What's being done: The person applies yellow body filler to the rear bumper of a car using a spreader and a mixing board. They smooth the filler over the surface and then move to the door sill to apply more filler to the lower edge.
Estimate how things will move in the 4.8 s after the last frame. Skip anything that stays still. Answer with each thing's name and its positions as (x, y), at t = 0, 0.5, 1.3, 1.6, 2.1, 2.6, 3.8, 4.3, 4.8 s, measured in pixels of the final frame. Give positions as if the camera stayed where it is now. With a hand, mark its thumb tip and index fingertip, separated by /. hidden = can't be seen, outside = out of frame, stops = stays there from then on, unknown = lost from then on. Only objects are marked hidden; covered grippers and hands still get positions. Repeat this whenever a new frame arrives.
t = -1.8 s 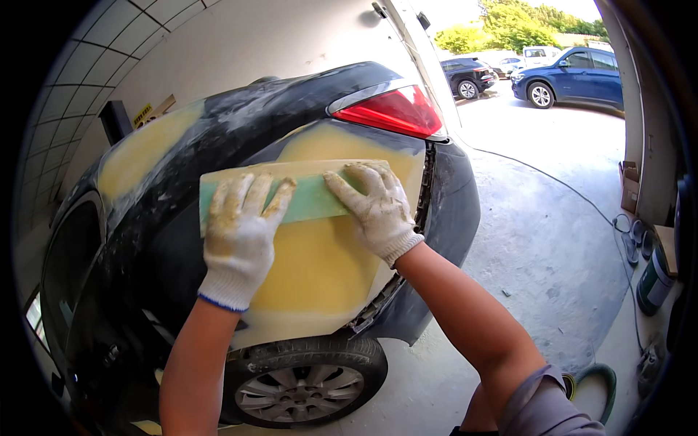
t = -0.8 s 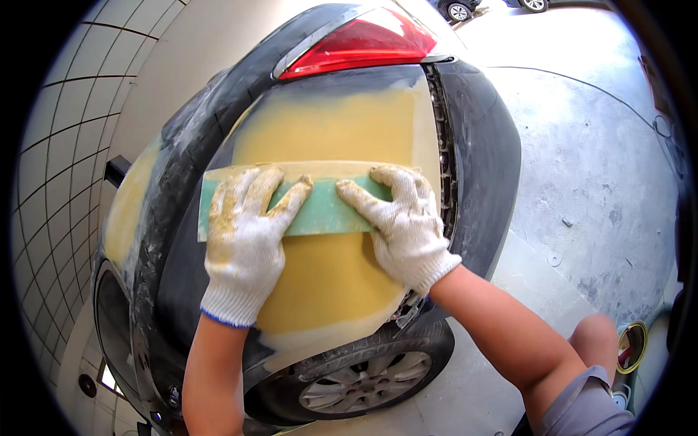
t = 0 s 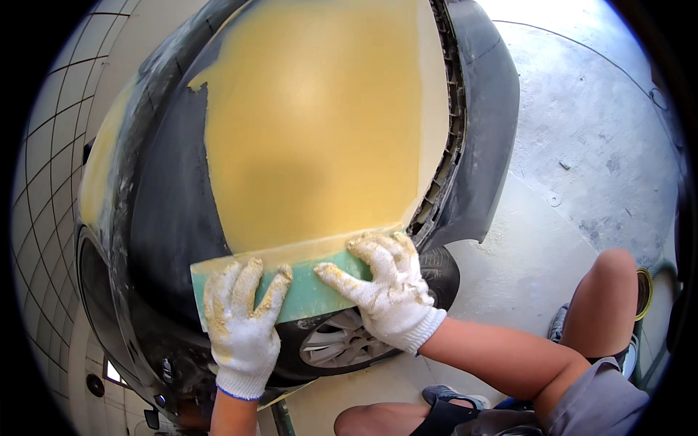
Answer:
wide green spreader: (300, 283) (321, 359) (281, 398) (290, 403) (293, 404) (313, 390) (376, 395) (401, 372) (384, 388)
small metal putty scraper: hidden hidden (289, 299) (289, 299) (301, 301) (390, 334) (416, 338) (382, 347) (416, 334)
left hand: (264, 313)/(284, 277) (295, 386)/(308, 350) (324, 388)/(311, 380) (334, 395)/(321, 387) (337, 404)/(323, 390) (354, 388)/(350, 380) (420, 376)/(412, 366) (427, 367)/(422, 355) (429, 371)/(418, 360)
right hand: (359, 292)/(325, 272) (394, 358)/(354, 342) (405, 342)/(399, 329) (306, 313)/(312, 316) (300, 288)/(298, 295) (409, 349)/(407, 346) (430, 357)/(428, 358) (408, 377)/(399, 370) (431, 354)/(429, 353)

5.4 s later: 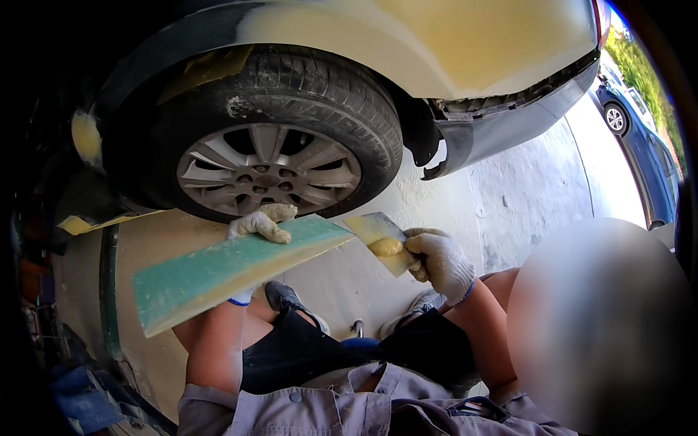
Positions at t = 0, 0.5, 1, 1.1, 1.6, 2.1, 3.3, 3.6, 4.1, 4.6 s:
wide green spreader: (234, 270) (234, 242) (291, 219) (303, 219) (305, 202) stops
small metal putty scraper: (384, 242) (357, 286) (399, 233) (408, 234) (418, 229) (426, 223) (431, 260) (465, 269) (477, 200) (503, 223)
yellow filler-covered mixing board: (207, 71) (207, 71) (207, 71) (207, 71) (207, 71) (200, 89) (396, 252) (388, 246) (373, 241) (409, 194)
left hand: (280, 242)/(282, 215) (291, 231)/(290, 219) (300, 241)/(300, 238) (304, 239)/(303, 232) (198, 166)/(210, 170) (147, 107)/(157, 102) (369, 207)/(400, 200) (364, 208)/(393, 198) (353, 189)/(381, 186) (363, 139)/(381, 133)
right hand: (410, 244)/(400, 249) (403, 275)/(380, 275) (406, 272)/(396, 261) (406, 271)/(397, 258) (418, 270)/(410, 247) (412, 258)/(408, 244) (435, 253)/(432, 229) (438, 249)/(438, 231) (483, 223)/(464, 207) (502, 259)/(501, 235)

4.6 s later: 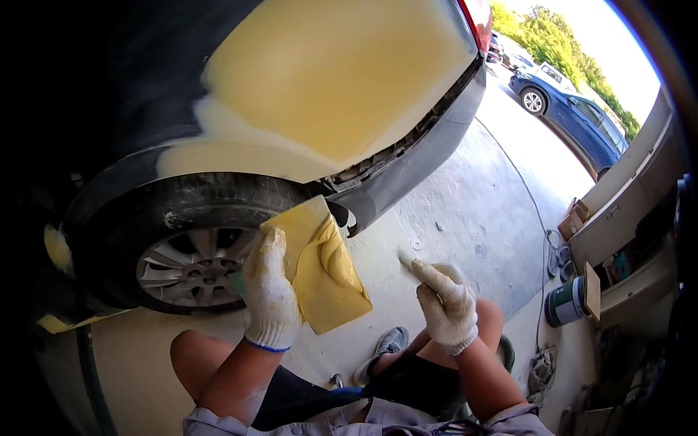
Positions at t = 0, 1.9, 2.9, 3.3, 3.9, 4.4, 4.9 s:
small metal putty scraper: (409, 263) (470, 97) (472, 73) (472, 82) (469, 87) (465, 100) (459, 103)
yellow filler-covered mixing board: (321, 265) (341, 238) (347, 238) (347, 237) (348, 237) (351, 239) (354, 239)
left hand: (272, 233)/(288, 220) (355, 236)/(346, 238) (357, 233)/(351, 234) stops
right hand: (424, 290)/(414, 271) (477, 100)/(472, 90) (476, 71)/(471, 67) (479, 80)/(472, 77) (477, 85)/(470, 77) (467, 100)/(460, 92) (461, 103)/(456, 97)

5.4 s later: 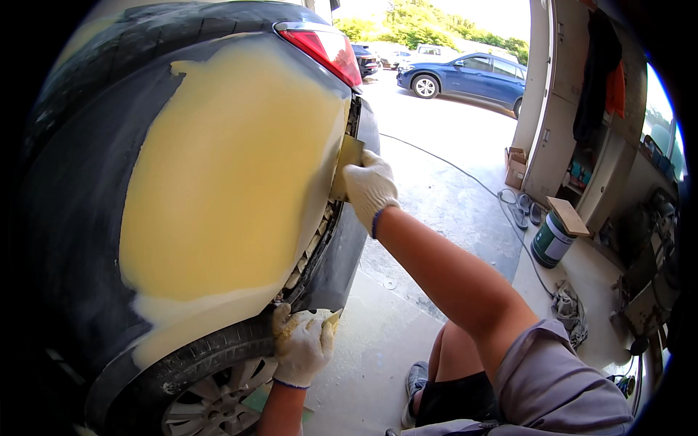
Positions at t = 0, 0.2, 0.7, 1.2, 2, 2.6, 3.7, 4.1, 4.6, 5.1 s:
small metal putty scraper: (347, 168) (371, 187) (391, 337) (385, 357) (344, 195) (346, 192) (351, 156) (358, 165) (340, 205) (351, 209)
yellow filler-covered mixing board: (328, 323) (333, 327) (346, 337) (348, 334) (326, 320) (331, 319) stops
right hand: (353, 169)/(346, 157) (381, 194)/(374, 181) (396, 357)/(389, 347) (391, 374)/(377, 368) (347, 190)/(341, 178) (348, 186)/(338, 174) (355, 148)/(346, 140) (363, 156)/(354, 145) (345, 194)/(338, 187) (351, 198)/(344, 192)

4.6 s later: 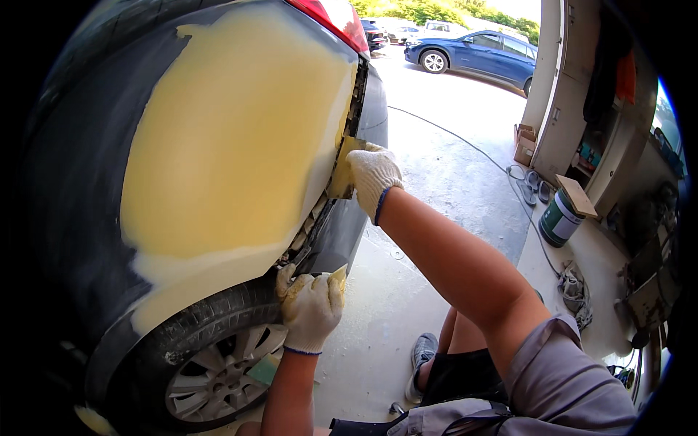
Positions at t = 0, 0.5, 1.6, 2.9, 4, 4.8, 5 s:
small metal putty scraper: (346, 167) (357, 171) (384, 202) (409, 257) (327, 180) (327, 216) (324, 207)
yellow filler-covered mixing board: (337, 282) (339, 281) (339, 282) (328, 286) (319, 284) stops
left hand: (334, 279)/(327, 287) (335, 278)/(329, 284) (338, 277)/(331, 280) (324, 292)/(315, 287) (317, 284)/(302, 269) (319, 286)/(305, 257) (317, 286)/(303, 257)
right hand: (351, 156)/(344, 149) (357, 159)/(350, 154) (394, 200)/(394, 198) (425, 251)/(414, 236) (338, 171)/(337, 167) (339, 197)/(337, 196) (335, 208)/(330, 198)

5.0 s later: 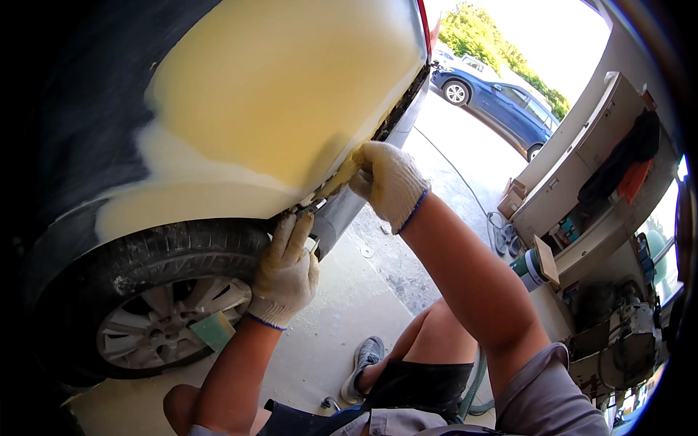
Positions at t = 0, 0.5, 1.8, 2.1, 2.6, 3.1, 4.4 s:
small metal putty scraper: (341, 177) (335, 190) (311, 208) (307, 210) (296, 218) (422, 265) (439, 80)
yellow filler-covered mixing board: (313, 250) (318, 250) (316, 251) (319, 251) (316, 249) (325, 285) (320, 255)
left hand: (308, 254)/(309, 218) (318, 255)/(311, 227) (317, 252)/(313, 217) (319, 254)/(315, 221) (316, 253)/(315, 225) (325, 257)/(315, 252) (313, 256)/(302, 219)
right hand: (352, 182)/(351, 171) (352, 194)/(349, 187) (331, 213)/(329, 205) (330, 215)/(329, 204) (316, 222)/(318, 211) (433, 262)/(429, 253) (440, 92)/(435, 84)

